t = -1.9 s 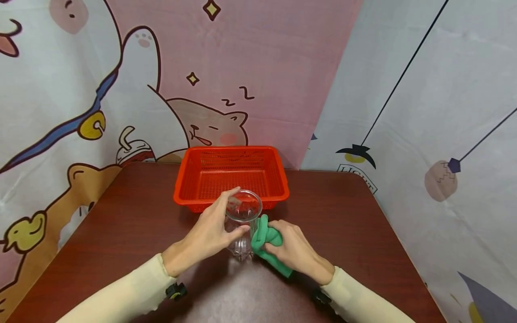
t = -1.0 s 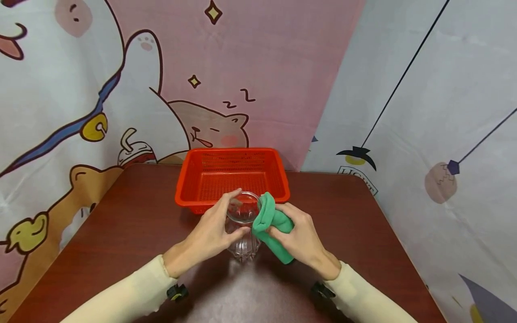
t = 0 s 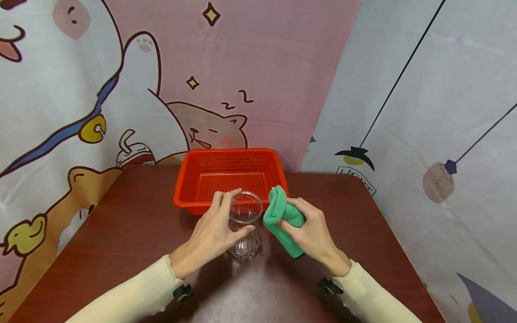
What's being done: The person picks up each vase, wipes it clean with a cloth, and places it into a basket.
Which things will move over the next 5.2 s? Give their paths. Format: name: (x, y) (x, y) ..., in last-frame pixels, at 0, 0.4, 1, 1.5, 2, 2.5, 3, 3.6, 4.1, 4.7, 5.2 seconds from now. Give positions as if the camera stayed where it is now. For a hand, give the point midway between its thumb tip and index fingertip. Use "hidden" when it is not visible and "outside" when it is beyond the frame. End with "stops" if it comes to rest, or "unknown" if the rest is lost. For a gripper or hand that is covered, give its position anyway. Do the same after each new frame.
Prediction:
green cloth: (283, 220) (285, 221) (282, 226) (273, 229) (268, 229) (268, 235) (268, 242) (269, 249) stops
right hand: (285, 212) (287, 212) (283, 219) (272, 218) (264, 219) (262, 231) (264, 238) (270, 249) stops

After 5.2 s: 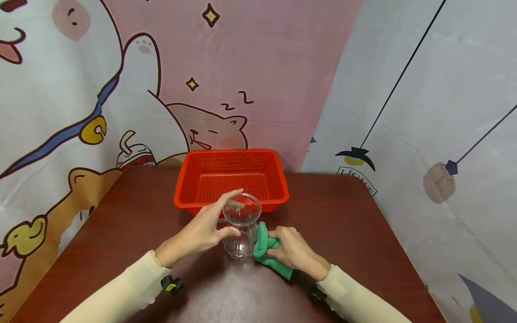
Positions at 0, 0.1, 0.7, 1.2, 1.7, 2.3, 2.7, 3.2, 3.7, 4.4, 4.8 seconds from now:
green cloth: (269, 249) (269, 249) (267, 244) (267, 239) (267, 235) (269, 227) (269, 229) (268, 233) (269, 239) (270, 246) (270, 251)
right hand: (268, 249) (268, 247) (263, 240) (263, 233) (263, 231) (268, 224) (267, 228) (264, 231) (264, 233) (269, 243) (270, 248)

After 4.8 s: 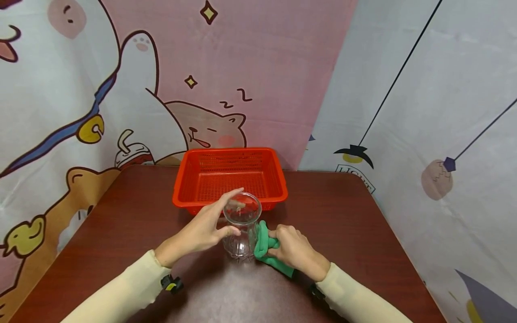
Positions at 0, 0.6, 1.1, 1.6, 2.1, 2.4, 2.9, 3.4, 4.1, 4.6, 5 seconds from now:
green cloth: (270, 249) (270, 249) (270, 248) (268, 246) (267, 241) (267, 238) (271, 227) (270, 228) (268, 231) (268, 234) (268, 239)
right hand: (270, 246) (270, 249) (269, 248) (265, 244) (263, 235) (262, 231) (267, 222) (268, 222) (265, 230) (263, 231) (263, 233)

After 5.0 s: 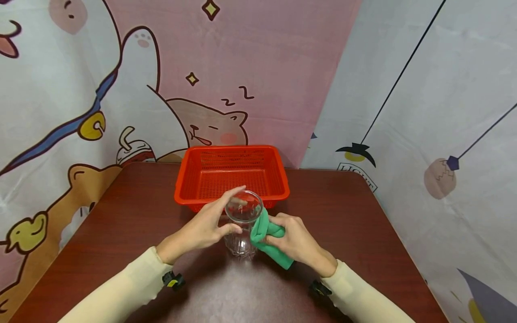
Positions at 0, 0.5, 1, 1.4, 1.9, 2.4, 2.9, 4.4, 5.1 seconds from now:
green cloth: (269, 238) (271, 242) (272, 245) (272, 247) (273, 247) (272, 247) (270, 242) (271, 222) (271, 223)
right hand: (264, 232) (266, 239) (269, 240) (269, 244) (271, 246) (270, 246) (269, 238) (269, 215) (267, 219)

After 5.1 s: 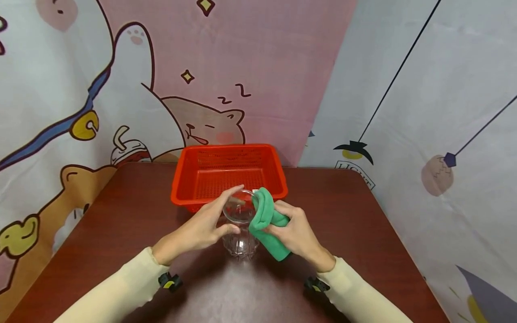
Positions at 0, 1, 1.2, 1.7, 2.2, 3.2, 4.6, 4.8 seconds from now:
green cloth: (269, 223) (267, 229) (268, 233) (268, 241) (270, 246) (269, 247) (267, 239) (267, 237)
right hand: (265, 219) (262, 229) (261, 231) (264, 238) (269, 246) (269, 246) (262, 236) (261, 232)

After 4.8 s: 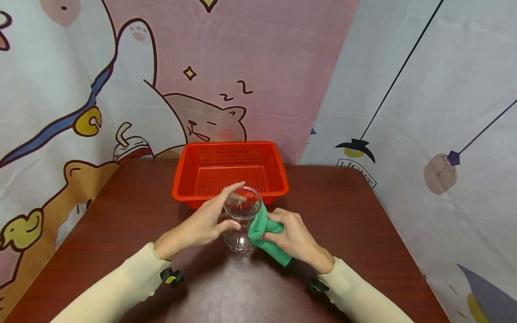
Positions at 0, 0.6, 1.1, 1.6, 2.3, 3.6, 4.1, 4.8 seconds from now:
green cloth: (268, 233) (268, 226) (273, 219) (279, 219) (288, 216) (271, 222) (268, 228) (269, 235)
right hand: (262, 228) (263, 223) (269, 214) (276, 214) (286, 211) (266, 217) (263, 228) (262, 234)

